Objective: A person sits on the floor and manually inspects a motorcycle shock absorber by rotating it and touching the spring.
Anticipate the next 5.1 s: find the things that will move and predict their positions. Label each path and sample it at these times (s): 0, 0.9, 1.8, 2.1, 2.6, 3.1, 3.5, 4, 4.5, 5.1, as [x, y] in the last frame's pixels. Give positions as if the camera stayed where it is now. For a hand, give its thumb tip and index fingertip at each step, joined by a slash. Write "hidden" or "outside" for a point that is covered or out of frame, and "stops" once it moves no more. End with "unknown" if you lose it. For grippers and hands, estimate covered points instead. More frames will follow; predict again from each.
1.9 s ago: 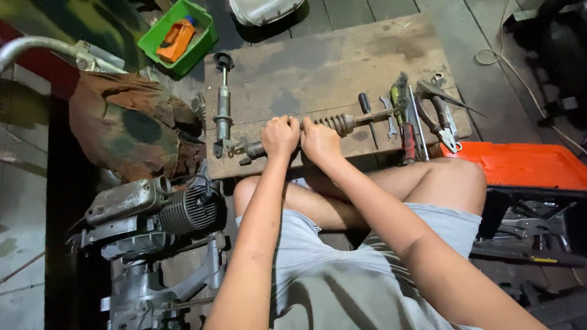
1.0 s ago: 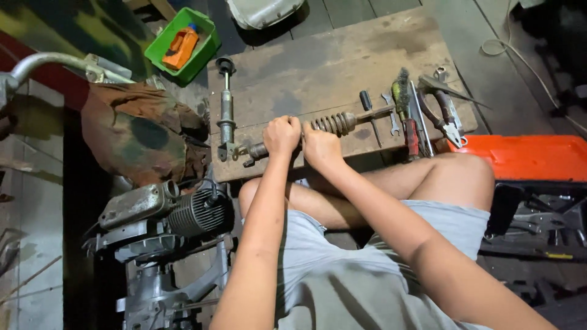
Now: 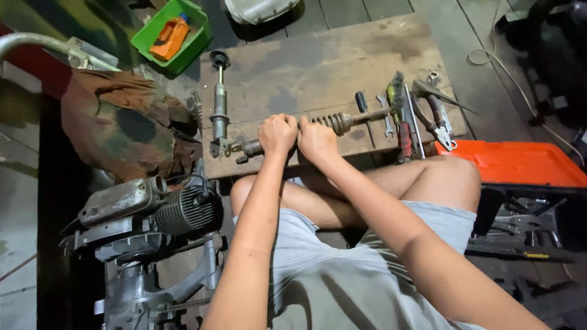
left hand: [287, 117]/[286, 124] [288, 116]/[288, 123] [289, 115]/[289, 122] [289, 113]/[288, 120] [287, 113]/[288, 119] [289, 114]/[288, 120] [309, 124]/[302, 120] [319, 116]/[314, 112] [300, 131]/[284, 120] [309, 110]/[302, 118]
right hand: [301, 128]/[306, 129] [305, 129]/[308, 127] [309, 137]/[312, 134] [304, 124]/[308, 123] [308, 136]/[310, 133] [310, 140]/[314, 139] [325, 94]/[331, 95] stops

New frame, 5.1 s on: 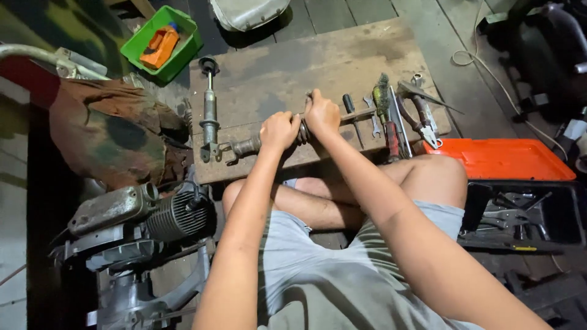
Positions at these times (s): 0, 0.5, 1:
right hand: [308, 100]/[314, 101] [303, 123]/[310, 124] [296, 120]/[307, 125]

